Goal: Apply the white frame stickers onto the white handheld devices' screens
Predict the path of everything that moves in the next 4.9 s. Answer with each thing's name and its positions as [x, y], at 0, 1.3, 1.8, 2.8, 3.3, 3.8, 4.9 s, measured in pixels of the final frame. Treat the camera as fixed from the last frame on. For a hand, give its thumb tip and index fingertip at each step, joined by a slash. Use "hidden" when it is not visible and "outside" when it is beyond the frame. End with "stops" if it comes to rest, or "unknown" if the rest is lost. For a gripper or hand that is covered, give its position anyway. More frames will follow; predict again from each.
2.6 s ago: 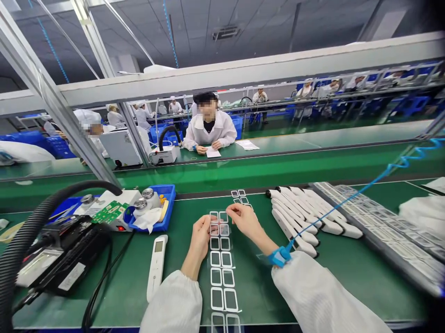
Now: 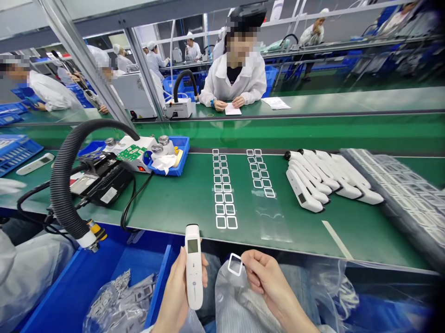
clear sheet of white frame stickers: [223, 189] [223, 189] [223, 189] [223, 189] [225, 180] [223, 179] [219, 190]
white handheld thermometer: [194, 268] [224, 279] [231, 268] [251, 130] [238, 126] hidden hidden
white frame sticker: [236, 265] [225, 251] [236, 254] hidden hidden hidden hidden
left hand: [187, 247]/[202, 249] [220, 249]/[233, 265] [246, 264]/[244, 254] [212, 149]/[218, 148] [213, 141]/[216, 145] [213, 142]/[214, 144] [203, 151]/[203, 146]
right hand: [240, 254]/[245, 264] [237, 254]/[227, 249] [236, 236]/[228, 238] [252, 134]/[254, 135] [231, 137]/[232, 141] [219, 142]/[219, 147] [291, 171]/[284, 159]

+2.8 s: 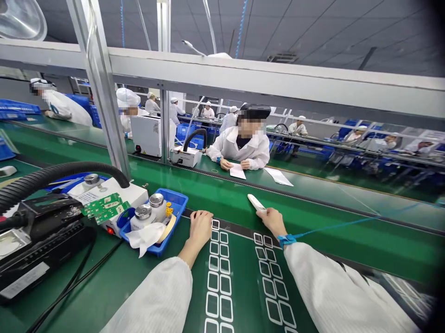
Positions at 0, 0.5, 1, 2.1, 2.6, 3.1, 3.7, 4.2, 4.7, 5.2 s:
clear sheet of white frame stickers: [219, 280] [221, 280] [219, 277] [211, 313] stops
white handheld thermometer: [257, 205] [247, 203] hidden hidden hidden hidden hidden hidden hidden hidden
white frame sticker: [216, 225] [217, 222] [215, 221] hidden hidden outside outside outside outside outside
left hand: [211, 218]/[217, 219] [214, 211]/[216, 215] [213, 210]/[214, 213] [201, 230]/[201, 219] unknown
right hand: [258, 211]/[260, 213] [238, 214]/[237, 218] [222, 216]/[220, 220] [319, 300]/[305, 270] outside outside outside outside outside outside

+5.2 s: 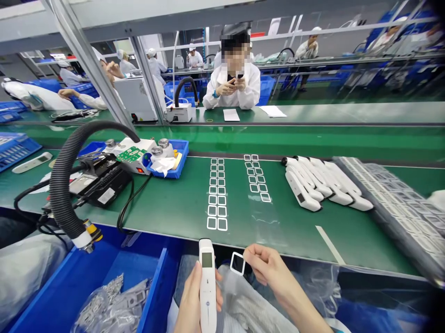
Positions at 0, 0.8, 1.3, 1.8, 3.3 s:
white handheld thermometer: [207, 287] [218, 282] [225, 277] [234, 248] [241, 133]
white frame sticker: [238, 264] [221, 259] [230, 265] [241, 251] hidden
left hand: [200, 259]/[218, 269] [212, 256]/[231, 275] [236, 269]/[238, 277] [239, 254]/[243, 251] [216, 146]/[214, 151]
right hand: [241, 248]/[249, 262] [230, 252]/[227, 263] [233, 248]/[226, 247] [251, 259]/[237, 241] [228, 152]/[227, 157]

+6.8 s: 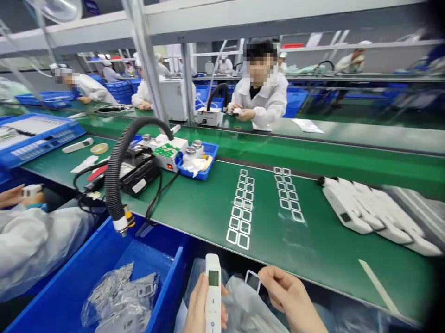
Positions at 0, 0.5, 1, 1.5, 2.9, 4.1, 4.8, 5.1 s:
clear sheet of white frame stickers: [242, 209] [242, 209] [242, 209] [242, 209] [242, 209] [242, 209] [246, 202] [249, 202]
white handheld thermometer: [213, 296] [236, 307] [241, 312] [244, 312] [265, 296] hidden [284, 141] hidden
white frame sticker: [252, 282] [267, 292] [266, 292] [263, 291] [264, 291] hidden hidden hidden
left hand: [209, 272]/[228, 294] [229, 280]/[244, 300] [235, 281]/[251, 304] [236, 280]/[253, 304] [276, 303]/[270, 297] [242, 164]/[247, 163] [247, 155]/[247, 159] [251, 156]/[248, 161]
right hand: [257, 268]/[262, 284] [272, 279]/[276, 289] [272, 280]/[276, 291] [268, 277]/[273, 290] [269, 273]/[257, 266] unknown

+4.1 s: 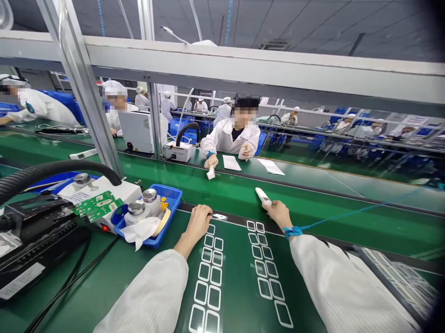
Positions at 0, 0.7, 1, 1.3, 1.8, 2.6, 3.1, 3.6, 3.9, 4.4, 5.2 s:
clear sheet of white frame stickers: [209, 276] [211, 282] [214, 285] [212, 285] [224, 315] stops
white handheld thermometer: [328, 293] [328, 293] [328, 293] [328, 293] [340, 296] outside outside outside outside hidden hidden
white frame sticker: [211, 228] [212, 229] [216, 232] [217, 231] [301, 235] outside outside outside outside outside outside
left hand: [208, 215]/[214, 213] [213, 208]/[213, 212] [217, 211]/[214, 215] [219, 212]/[216, 215] [221, 213]/[215, 209] outside outside outside outside unknown

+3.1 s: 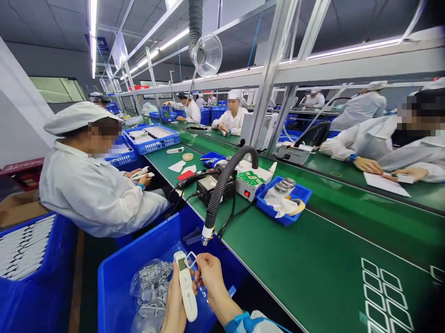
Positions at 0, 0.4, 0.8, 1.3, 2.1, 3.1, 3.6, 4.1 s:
white handheld thermometer: [186, 287] [194, 286] [213, 315] outside outside outside outside outside
white frame sticker: [190, 260] [197, 260] [238, 288] outside outside outside outside outside
left hand: [179, 259]/[191, 270] [187, 258]/[199, 272] [205, 277]/[217, 290] unknown
right hand: [194, 252]/[196, 261] [203, 254]/[201, 263] [248, 283]/[249, 297] outside outside outside outside outside

